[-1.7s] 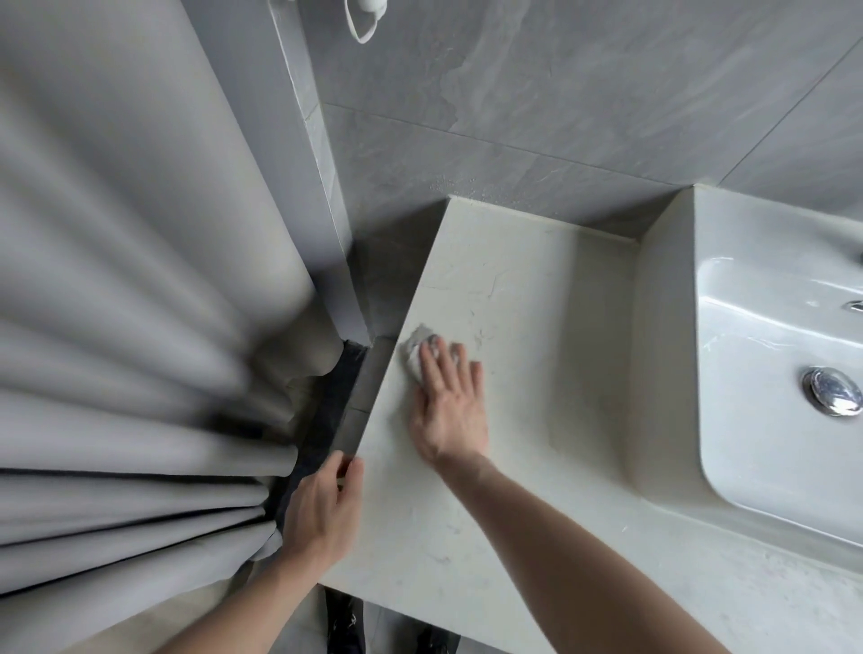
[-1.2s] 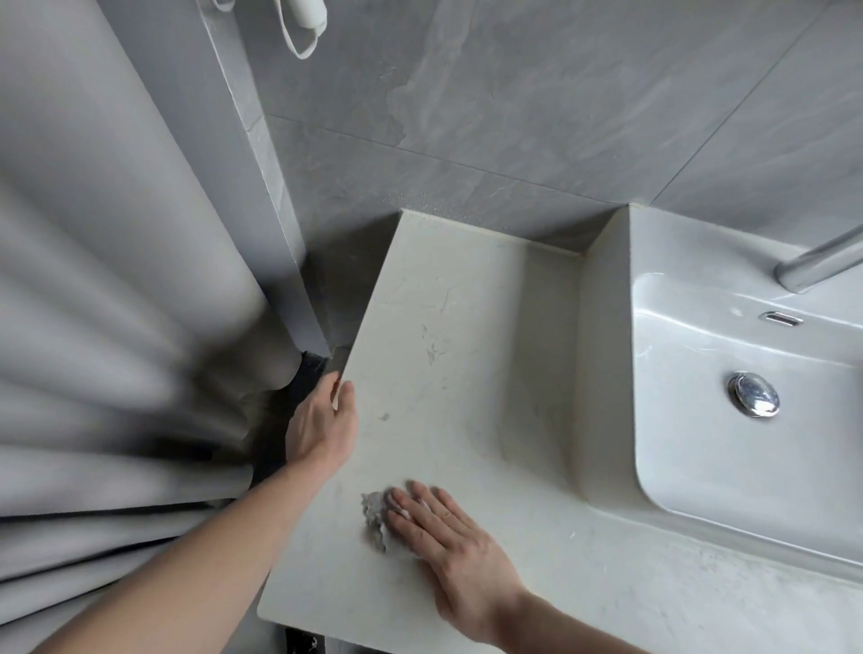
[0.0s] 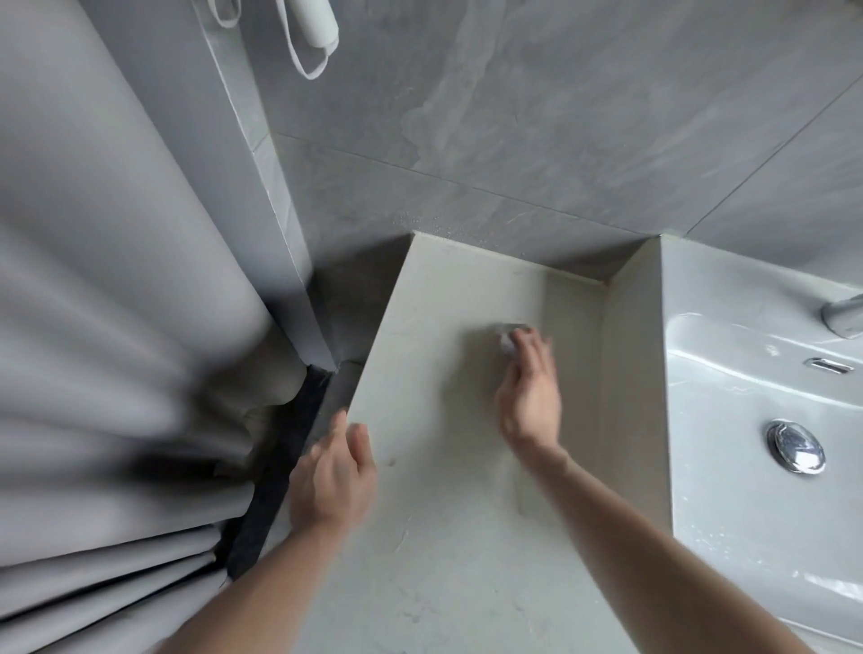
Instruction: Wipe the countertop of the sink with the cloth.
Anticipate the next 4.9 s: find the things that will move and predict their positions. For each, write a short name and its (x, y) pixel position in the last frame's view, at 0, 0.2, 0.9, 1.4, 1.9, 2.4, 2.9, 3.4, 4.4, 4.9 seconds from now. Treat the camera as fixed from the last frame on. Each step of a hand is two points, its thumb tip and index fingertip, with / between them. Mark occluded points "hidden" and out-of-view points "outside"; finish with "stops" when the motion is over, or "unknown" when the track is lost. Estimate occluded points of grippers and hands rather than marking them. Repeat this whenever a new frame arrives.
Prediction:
small grey cloth: (514, 340) (555, 343) (419, 321) (532, 306) (410, 301) (555, 287) (392, 271) (564, 285) (508, 273) (448, 273)
right hand: (520, 366)/(512, 337) (545, 365)/(562, 338) (436, 348)/(420, 316) (515, 335)/(534, 305) (428, 327)/(412, 296) (539, 309)/(561, 288) (389, 290)/(388, 262) (567, 304)/(579, 286) (519, 297)/(515, 270) (451, 306)/(454, 271)

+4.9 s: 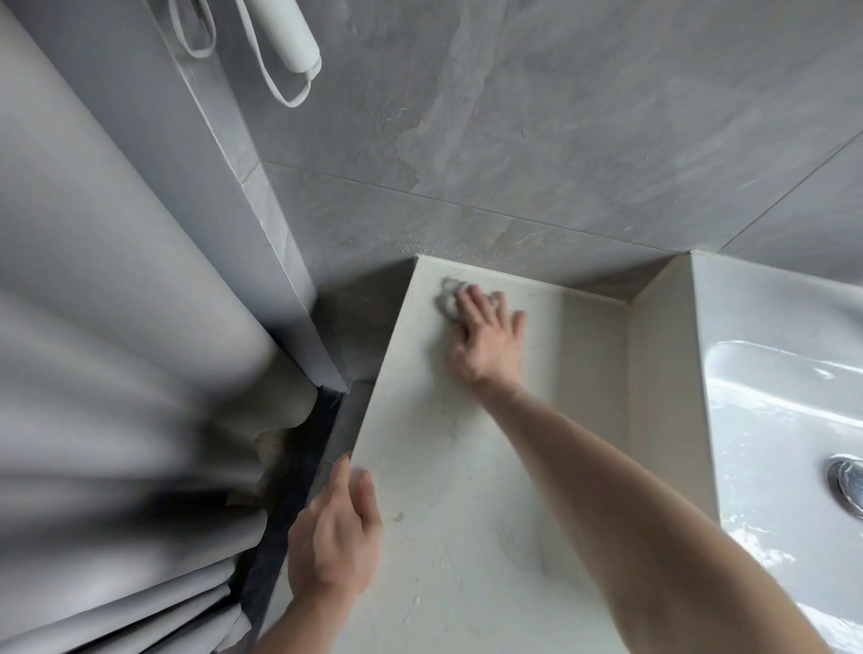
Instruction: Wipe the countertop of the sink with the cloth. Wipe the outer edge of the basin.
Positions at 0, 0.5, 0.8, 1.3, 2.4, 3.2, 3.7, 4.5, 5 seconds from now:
small grey cloth: (454, 299) (404, 352) (547, 311) (413, 436) (510, 577) outside (592, 501) (666, 337) (708, 291)
left hand: (363, 473)/(351, 454) (362, 474)/(350, 453) (363, 473)/(351, 453) (359, 477)/(353, 459) (354, 484)/(349, 475) outside (580, 511)/(575, 512) (664, 352)/(650, 349) (727, 289)/(685, 279)
right hand: (459, 336)/(461, 296) (432, 380)/(414, 338) (548, 337)/(561, 307) (433, 469)/(421, 422) (509, 632)/(528, 569) outside outside/(842, 633) outside/(803, 653) outside

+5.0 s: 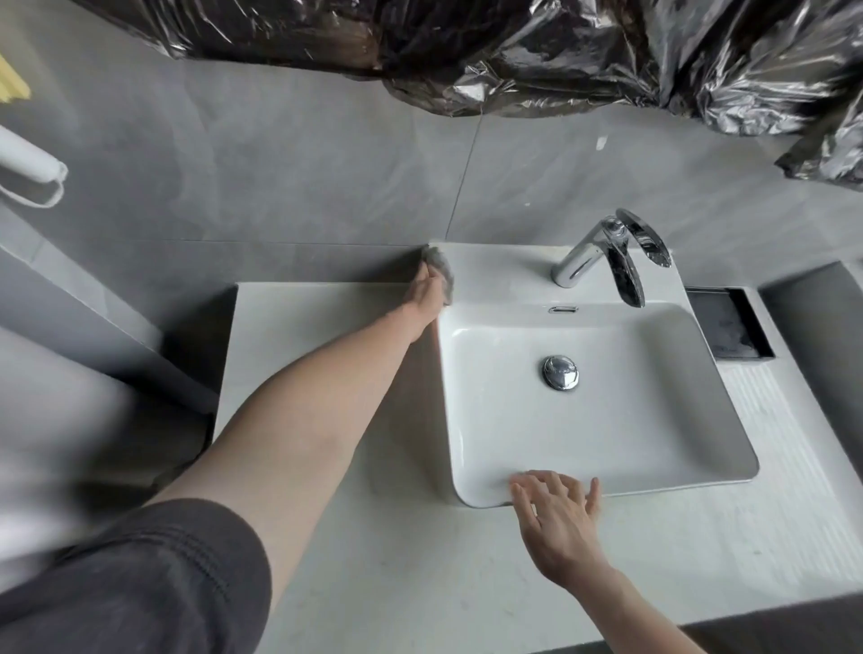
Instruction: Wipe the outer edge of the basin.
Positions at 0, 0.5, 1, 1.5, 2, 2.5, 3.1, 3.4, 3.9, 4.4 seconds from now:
small grey cloth: (440, 271) (434, 374) (444, 395) (455, 504) (530, 517) (538, 510) (584, 509) (588, 506) (671, 504) (631, 508)
left hand: (444, 270)/(430, 264) (431, 374)/(449, 390) (443, 396)/(455, 408) (442, 503)/(458, 528) (501, 530)/(486, 555) (457, 465)/(458, 428) (456, 461)/(456, 453) (454, 465)/(457, 455) (459, 484)/(470, 412) (458, 484)/(471, 410)
right hand: (520, 483)/(510, 485) (520, 484)/(509, 485) (521, 488)/(510, 493) (515, 593)/(522, 563) (496, 563)/(494, 523) (542, 508)/(538, 499) (593, 519)/(591, 486) (595, 503)/(597, 486) (681, 520)/(684, 502) (636, 513)/(644, 499)

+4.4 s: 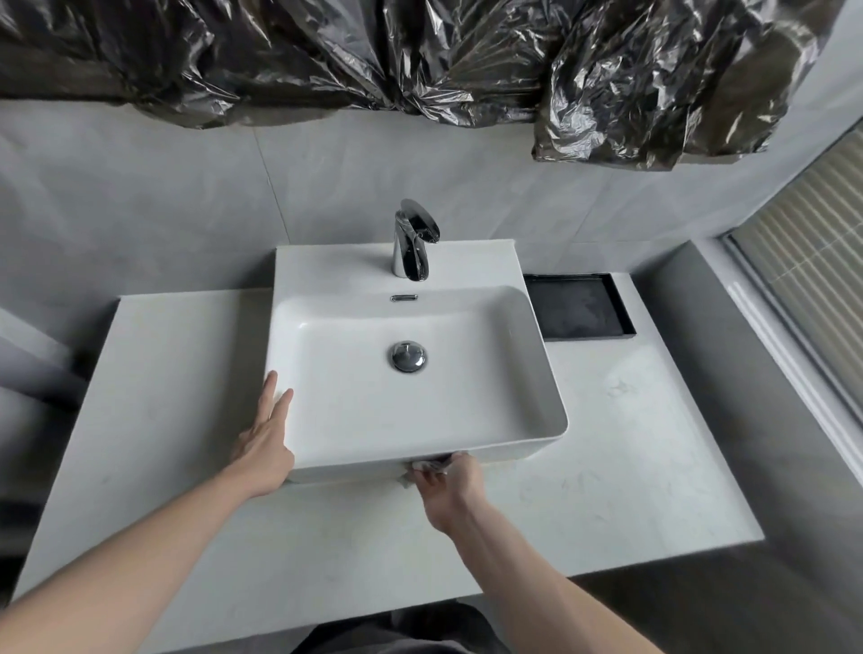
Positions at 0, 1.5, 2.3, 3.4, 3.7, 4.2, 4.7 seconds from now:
small grey cloth: (430, 467) (525, 288) (548, 347) (553, 378) (542, 319) (555, 377) (546, 321)
left hand: (267, 453)/(290, 387) (282, 449)/(251, 389) (288, 447)/(253, 386) stops
right hand: (440, 472)/(437, 456) (525, 292)/(515, 283) (545, 349)/(529, 346) (555, 399)/(531, 376) (539, 320)/(529, 327) (555, 402)/(534, 369) (545, 327)/(528, 323)

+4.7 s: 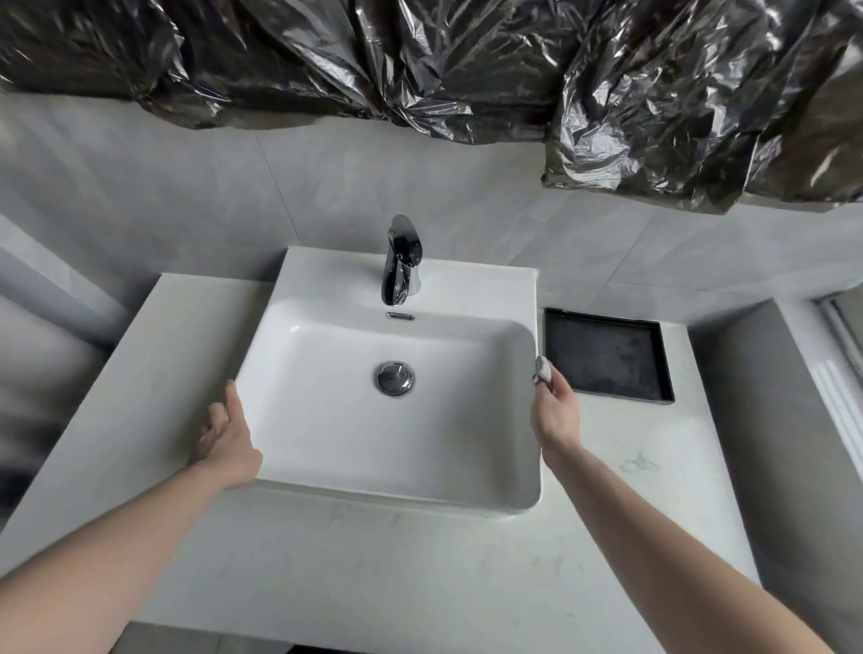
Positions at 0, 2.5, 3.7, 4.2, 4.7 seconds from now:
small grey cloth: (542, 371) (345, 303) (245, 369) (320, 465) (476, 483)
left hand: (247, 451)/(222, 384) (242, 411)/(235, 389) (209, 395)/(235, 408) (223, 399)/(221, 427) (225, 404)/(221, 429)
right hand: (540, 378)/(522, 370) (320, 303)/(326, 297) (261, 391)/(245, 371) (341, 479)/(327, 484) (503, 495)/(507, 522)

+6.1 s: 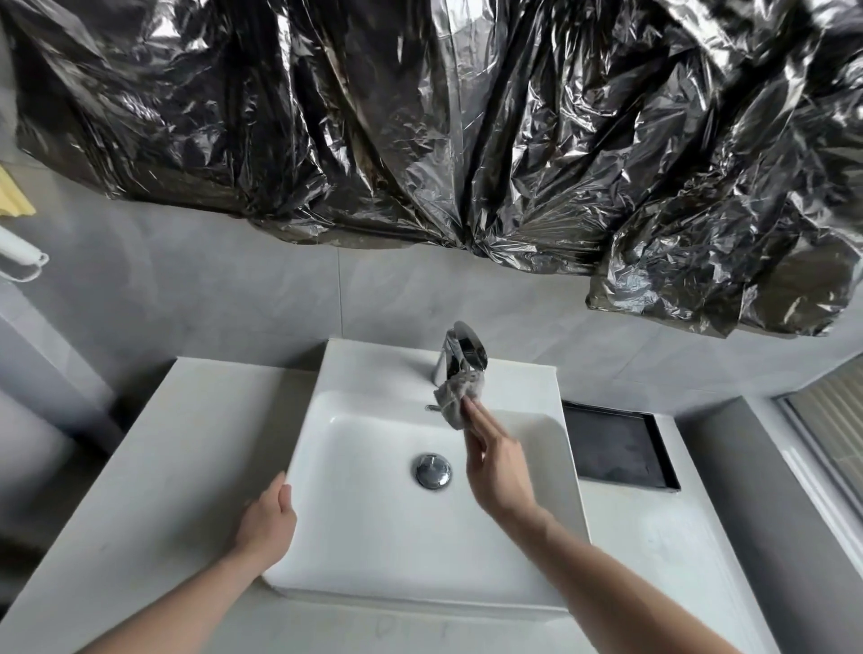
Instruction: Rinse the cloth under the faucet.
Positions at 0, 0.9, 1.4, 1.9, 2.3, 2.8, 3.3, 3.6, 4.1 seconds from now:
small grey cloth: (457, 396) (449, 418) (508, 462) (507, 464) (492, 503) (456, 488) (474, 441) (446, 447) (426, 431)
left hand: (281, 487)/(278, 473) (329, 437)/(335, 405) (473, 351)/(478, 363) (471, 340)/(477, 347) (457, 440)/(472, 430) (450, 475)/(435, 472) (458, 437)/(441, 438) (457, 417)/(448, 415) (419, 407)/(415, 411)
right hand: (469, 425)/(464, 393) (461, 422)/(440, 417) (513, 449)/(510, 470) (509, 460)/(504, 479) (489, 466)/(480, 461) (493, 441)/(487, 443) (510, 413)/(504, 407) (477, 445)/(478, 420) (455, 422)/(448, 426)

